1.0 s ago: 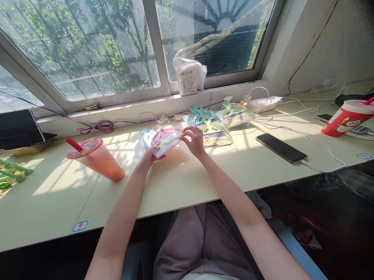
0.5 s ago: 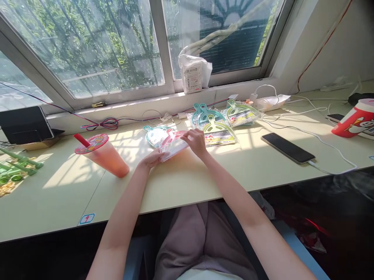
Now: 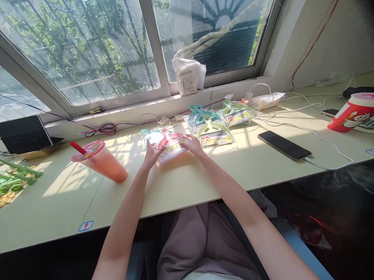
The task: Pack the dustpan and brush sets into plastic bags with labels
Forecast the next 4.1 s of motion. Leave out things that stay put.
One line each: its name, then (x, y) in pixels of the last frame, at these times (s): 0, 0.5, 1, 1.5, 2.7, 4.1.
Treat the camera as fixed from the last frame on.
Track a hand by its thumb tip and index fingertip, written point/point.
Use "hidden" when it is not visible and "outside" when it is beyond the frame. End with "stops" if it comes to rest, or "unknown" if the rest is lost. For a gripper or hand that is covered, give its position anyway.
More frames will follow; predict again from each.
bagged pink dustpan and brush set: (171, 146) (172, 144) (170, 148) (168, 147) (168, 138) (224, 138)
left hand: (166, 146)/(156, 137) (175, 152)/(170, 154) (172, 158)/(166, 162) (159, 153)/(156, 155) (166, 150)/(157, 145) unknown
right hand: (179, 144)/(184, 136) (177, 143)/(181, 136) (177, 144)/(181, 137) (176, 153)/(180, 142) (187, 138)/(184, 130) (237, 146)/(239, 134)

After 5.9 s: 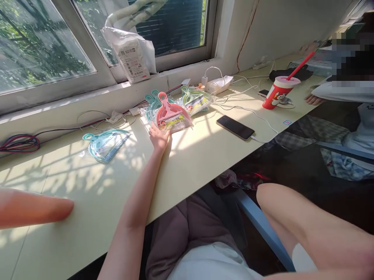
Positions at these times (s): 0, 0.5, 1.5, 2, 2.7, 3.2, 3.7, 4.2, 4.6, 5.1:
bagged pink dustpan and brush set: (172, 116) (174, 120) (165, 107) (165, 108) (168, 115) (169, 120) (177, 131) stops
teal dustpan: (106, 145) (106, 145) (106, 145) (106, 145) (102, 148) (100, 147) (107, 146) (119, 144) (114, 154) (121, 159)
small teal brush: (107, 145) (107, 145) (107, 145) (107, 145) (109, 146) (110, 144) (119, 141) (125, 140) (121, 149) (126, 155)
yellow printed label card: (112, 147) (112, 147) (112, 147) (112, 147) (112, 149) (113, 149) (121, 148) (129, 146) (125, 155) (132, 159)
clear plastic bag: (106, 146) (106, 146) (106, 146) (106, 146) (101, 150) (99, 149) (105, 149) (116, 143) (103, 146) (84, 154)
left hand: (168, 131)/(153, 124) (171, 134)/(157, 124) (162, 122)/(150, 113) (162, 122)/(147, 113) (95, 153)/(86, 158) (100, 153)/(90, 152) (112, 150)/(111, 145) (104, 144)/(113, 147) unknown

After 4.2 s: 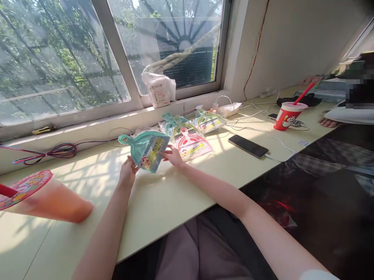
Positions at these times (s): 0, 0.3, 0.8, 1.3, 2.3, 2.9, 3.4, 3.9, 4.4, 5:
teal dustpan: (147, 149) (142, 156) (145, 163) (148, 150) (132, 154) (138, 149) (114, 149) (133, 183) (132, 184) (131, 186)
small teal brush: (148, 150) (144, 157) (146, 163) (150, 151) (134, 155) (144, 144) (154, 153) (164, 182) (169, 181) (171, 181)
yellow printed label card: (153, 153) (149, 159) (153, 165) (156, 153) (183, 199) stops
clear plastic bag: (146, 148) (137, 148) (117, 156) (109, 162) (87, 178) stops
right hand: (158, 153)/(163, 147) (155, 157)/(158, 152) (158, 161)/(156, 154) (162, 150)/(163, 145) (157, 165)/(153, 151) (141, 156)/(140, 148) (145, 146)/(147, 148) (157, 172)/(163, 168) (165, 170)/(169, 167) (171, 166)/(171, 165)

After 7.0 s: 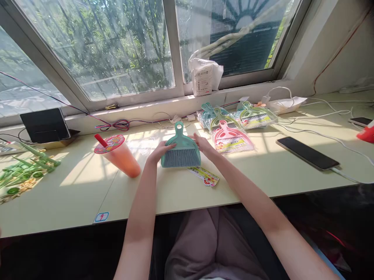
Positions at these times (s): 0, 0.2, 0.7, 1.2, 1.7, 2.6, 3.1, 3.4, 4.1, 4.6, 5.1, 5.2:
teal dustpan: (180, 151) (168, 136) (170, 140) (175, 141) (189, 143) (189, 136) (188, 140) (188, 146) (186, 142) (185, 139) (192, 132) (193, 133)
small teal brush: (181, 150) (169, 136) (172, 140) (177, 142) (189, 143) (190, 136) (189, 140) (189, 145) (186, 142) (186, 139) (192, 133) (193, 134)
yellow printed label card: (204, 175) (204, 175) (203, 176) (198, 178) (193, 149) (195, 139) (193, 142) (192, 147) (191, 144) (190, 142) (196, 137) (197, 138)
clear plastic bag: (143, 146) (143, 146) (143, 146) (143, 146) (143, 146) (143, 146) (149, 146) (157, 145) (173, 128) (173, 121) (184, 127) (185, 127)
left hand: (177, 144)/(176, 146) (162, 135)/(163, 136) (169, 141)/(166, 140) (174, 142)/(171, 140) (188, 145)/(187, 141) (171, 135)/(175, 138) (156, 150)/(159, 150) (163, 146)/(163, 147) (171, 139)/(174, 137) (170, 131)/(175, 130) (184, 138)/(188, 137) (187, 139)/(190, 138)
right hand: (191, 137)/(187, 140) (193, 150)/(188, 149) (192, 168)/(191, 165) (193, 167)/(192, 164) (200, 139)/(201, 138) (195, 140)/(199, 138) (195, 143)/(198, 140) (195, 147)/(197, 143) (192, 145)/(196, 141) (191, 141)/(196, 139) (196, 138)/(201, 136) (197, 138)/(202, 136)

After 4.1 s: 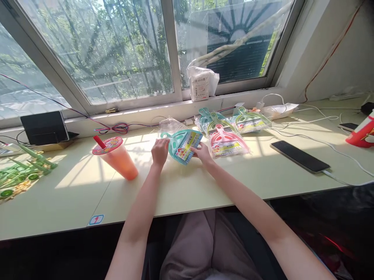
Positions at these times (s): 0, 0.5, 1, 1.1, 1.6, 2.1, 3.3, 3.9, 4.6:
teal dustpan: (183, 145) (182, 142) (189, 135) (189, 136) (192, 133) (186, 140) (189, 136) (188, 139) (193, 139)
small teal brush: (183, 145) (183, 142) (189, 136) (190, 136) (193, 134) (187, 141) (191, 137) (189, 140) (194, 139)
yellow printed label card: (188, 146) (187, 144) (193, 140) (194, 140) (197, 137) (190, 143) (195, 140) (193, 142) (198, 143)
clear plastic bag: (169, 131) (169, 123) (179, 128) (180, 129) (184, 127) (176, 132) (185, 130) (185, 131) (190, 131)
left hand: (169, 142)/(171, 140) (167, 134)/(173, 133) (181, 140)/(185, 140) (184, 142)/(187, 141) (174, 136)/(155, 129) (182, 143)/(184, 134) (184, 144)/(186, 140) (181, 144)/(187, 140) (182, 147)/(187, 148)
right hand: (189, 147)/(193, 144) (188, 144)/(193, 142) (193, 141)/(198, 139) (193, 141)/(199, 139) (196, 140)/(202, 138) (189, 145)/(194, 141) (192, 142)/(197, 140) (192, 144)/(197, 141) (196, 144)/(201, 141)

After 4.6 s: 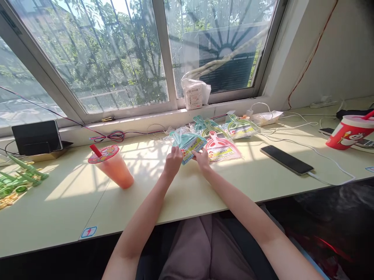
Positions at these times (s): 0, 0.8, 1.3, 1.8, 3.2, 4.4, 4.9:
teal dustpan: (188, 145) (177, 152) (179, 150) (182, 145) (177, 148) (209, 138) (234, 154)
small teal brush: (189, 145) (179, 153) (181, 150) (182, 146) (178, 148) (209, 139) (235, 154)
yellow printed label card: (193, 149) (183, 155) (184, 153) (185, 149) (180, 153) (212, 148) (237, 164)
clear plastic bag: (183, 139) (174, 145) (176, 144) (181, 143) (177, 148) (209, 140) (234, 156)
left hand: (178, 154)/(182, 154) (179, 151)/(183, 143) (179, 152)/(184, 143) unknown
right hand: (192, 151)/(195, 148) (180, 156)/(185, 151) (183, 154)/(186, 149) (186, 150)/(191, 147) (193, 147)/(192, 149) (227, 145)/(228, 137) (247, 161)/(249, 158)

